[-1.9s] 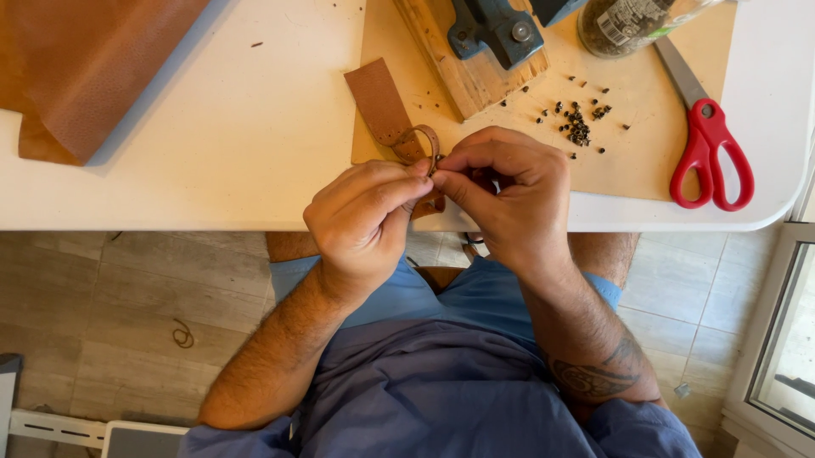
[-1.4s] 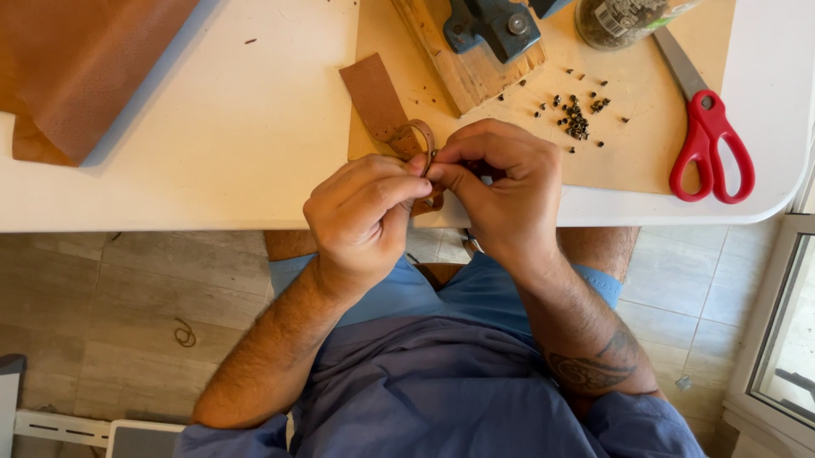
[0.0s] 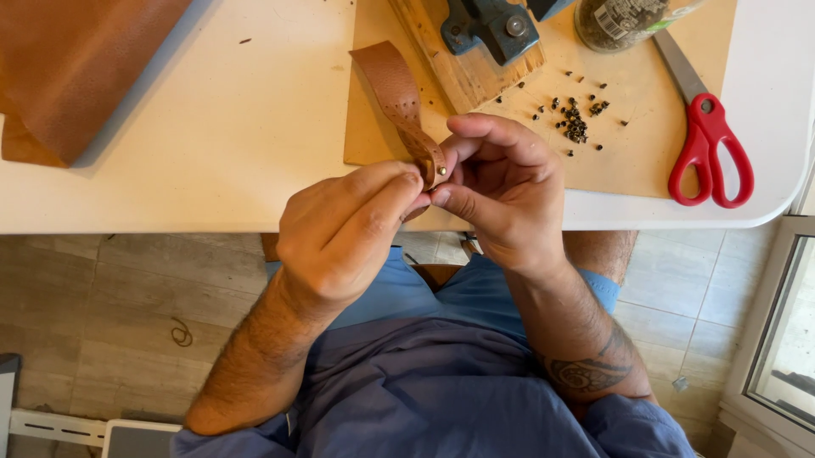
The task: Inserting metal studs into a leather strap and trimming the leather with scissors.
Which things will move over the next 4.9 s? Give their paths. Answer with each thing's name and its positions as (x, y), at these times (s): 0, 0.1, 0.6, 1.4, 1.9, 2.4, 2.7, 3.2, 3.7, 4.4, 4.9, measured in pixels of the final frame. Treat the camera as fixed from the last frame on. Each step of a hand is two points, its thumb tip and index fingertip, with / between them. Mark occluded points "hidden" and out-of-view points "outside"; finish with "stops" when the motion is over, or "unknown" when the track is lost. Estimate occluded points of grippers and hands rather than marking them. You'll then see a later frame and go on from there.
brown perforated leather strap: (418, 137) (416, 138) (423, 137) (423, 142) (409, 147) (405, 159) (399, 156) (407, 156) (396, 199) (421, 182) (429, 183)
left hand: (430, 187)/(420, 180) (429, 191)/(424, 178) (447, 208)/(422, 158) (426, 186)/(408, 167) (418, 204)/(419, 203) (438, 201)/(414, 194) (436, 198)/(408, 190) (408, 183)/(374, 134) (406, 203)/(415, 118) (450, 205)/(364, 80) (445, 191)/(357, 86)
right hand: (435, 196)/(457, 121) (432, 199)/(454, 121) (433, 190)/(463, 125) (436, 191)/(471, 154) (435, 191)/(441, 191) (454, 192)/(458, 187) (451, 192)/(456, 187) (462, 178)/(464, 160) (443, 245)/(446, 225) (439, 212)/(454, 209) (452, 217)/(447, 214)

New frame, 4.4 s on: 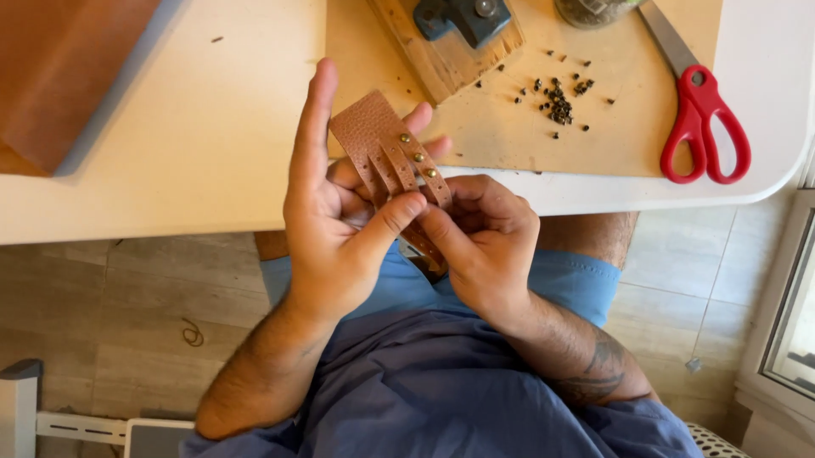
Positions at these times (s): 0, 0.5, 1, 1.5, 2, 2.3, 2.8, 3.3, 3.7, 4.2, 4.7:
brown perforated leather strap: (397, 176) (406, 176) (397, 168) (384, 147) (382, 152) (383, 151) (385, 152) (386, 155) stops
left hand: (423, 197)/(329, 74) (421, 183)/(324, 81) (420, 179)/(331, 87) (407, 139)/(320, 51) (405, 142)/(327, 62) (406, 140)/(327, 63) (406, 144)/(332, 65) (405, 144)/(333, 63) (405, 147)/(333, 63) (405, 151)/(324, 71) (402, 159)/(335, 81)
right hand: (422, 205)/(436, 201) (433, 210)/(429, 206) (433, 202)/(430, 194) (611, 106)/(611, 106) (608, 90)/(609, 91) (568, 120)/(574, 115) (575, 113)/(578, 112) (558, 110)/(561, 115) (479, 143)/(478, 148) (418, 155)/(417, 161) (414, 161)/(417, 161)

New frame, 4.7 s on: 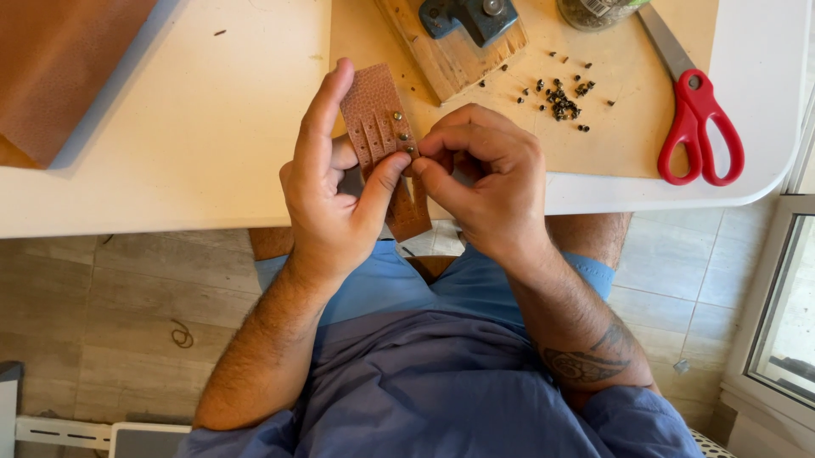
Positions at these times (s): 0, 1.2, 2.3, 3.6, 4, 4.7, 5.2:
small metal stud: hidden hidden hidden hidden hidden (547, 150) (411, 152)
left hand: (404, 153)/(340, 73) (407, 149)/(364, 81) (409, 154)/(357, 84) (396, 146)/(337, 83) stops
right hand: (416, 156)/(419, 155) (418, 164)/(424, 167) (422, 159)/(427, 166) (589, 74)/(590, 74) (590, 81)/(590, 77) (548, 144)/(543, 148) (418, 148)/(420, 154)

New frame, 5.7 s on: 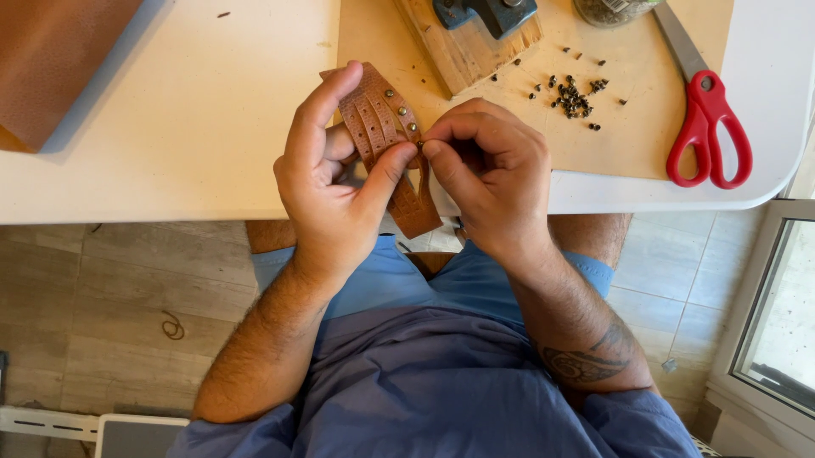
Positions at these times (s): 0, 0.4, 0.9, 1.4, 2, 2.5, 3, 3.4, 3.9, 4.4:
left hand: (412, 142)/(353, 72) (413, 145)/(353, 69) (417, 146)/(349, 64) (410, 152)/(364, 78) (414, 146)/(357, 55) (424, 154)/(352, 53) (425, 145)/(341, 49) (424, 148)/(348, 51) (427, 148)/(353, 50) (424, 150)/(355, 58)
right hand: (428, 136)/(429, 141) (425, 138)/(426, 137) (424, 141)/(428, 137) (421, 145)/(424, 144) (452, 144)/(448, 130) (436, 159)/(449, 160) (572, 100)/(578, 92) (571, 78)/(573, 94) (441, 140)/(441, 146) (434, 153)/(432, 152)

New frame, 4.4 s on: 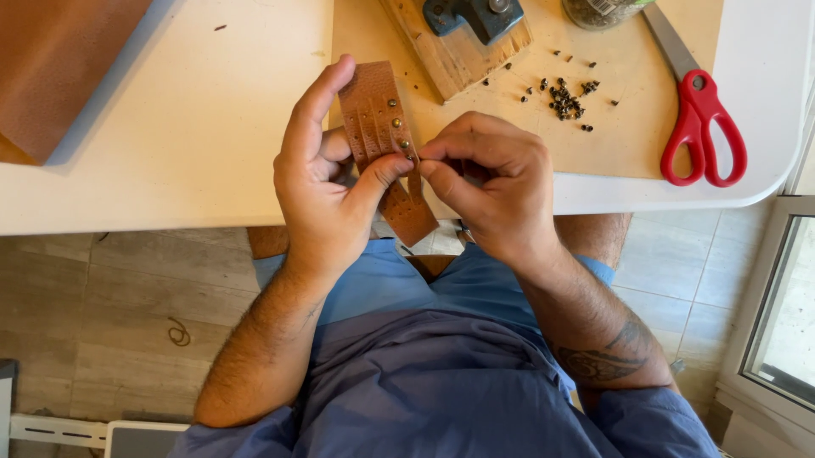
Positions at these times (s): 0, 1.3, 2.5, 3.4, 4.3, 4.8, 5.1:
left hand: (413, 154)/(341, 67) (422, 157)/(369, 84) (414, 150)/(349, 69) (415, 155)/(360, 76) (415, 156)/(357, 77) (409, 149)/(360, 71) (414, 154)/(370, 69)
right hand: (422, 157)/(420, 156) (425, 162)/(428, 166) (589, 114)/(588, 111) (576, 92)/(577, 89) (571, 74)/(573, 78) (511, 100)/(521, 109) (421, 142)/(433, 144)

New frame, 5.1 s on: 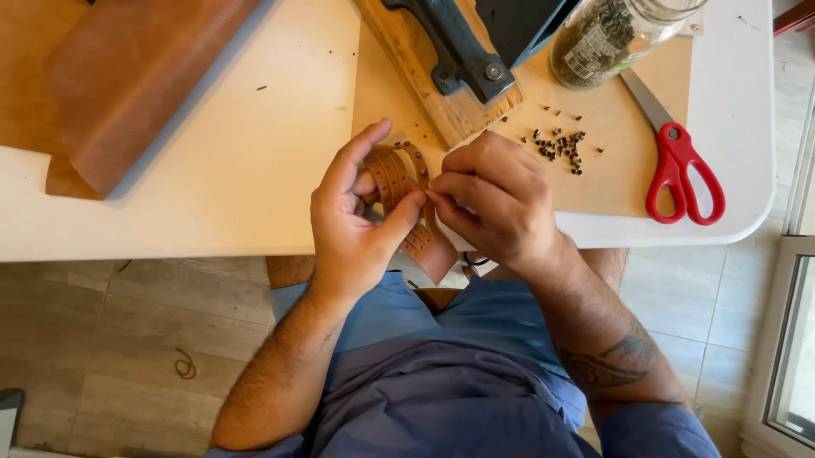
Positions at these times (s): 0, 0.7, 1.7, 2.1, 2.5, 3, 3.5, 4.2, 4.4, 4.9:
brown perforated leather strap: (407, 204) (408, 201) (407, 202) (409, 199) (408, 201) (408, 202) (406, 196) (422, 203) (422, 207) (387, 171)
left hand: (423, 193)/(388, 125) (422, 193)/(396, 128) (423, 189)/(399, 125) (422, 188)/(398, 121) (419, 189)/(401, 126) (418, 192)/(406, 130) (421, 191)/(391, 134) (434, 201)/(369, 117) (429, 201)/(367, 120) (396, 159)/(390, 37)
right hand: (429, 184)/(439, 186) (433, 185)/(436, 193) (433, 182)/(431, 194) (435, 195)/(432, 199) (430, 195)/(430, 195) (426, 198)/(429, 199) (428, 190)/(438, 179) (438, 188)/(458, 156) (462, 176)/(471, 170) (560, 150)/(563, 149)

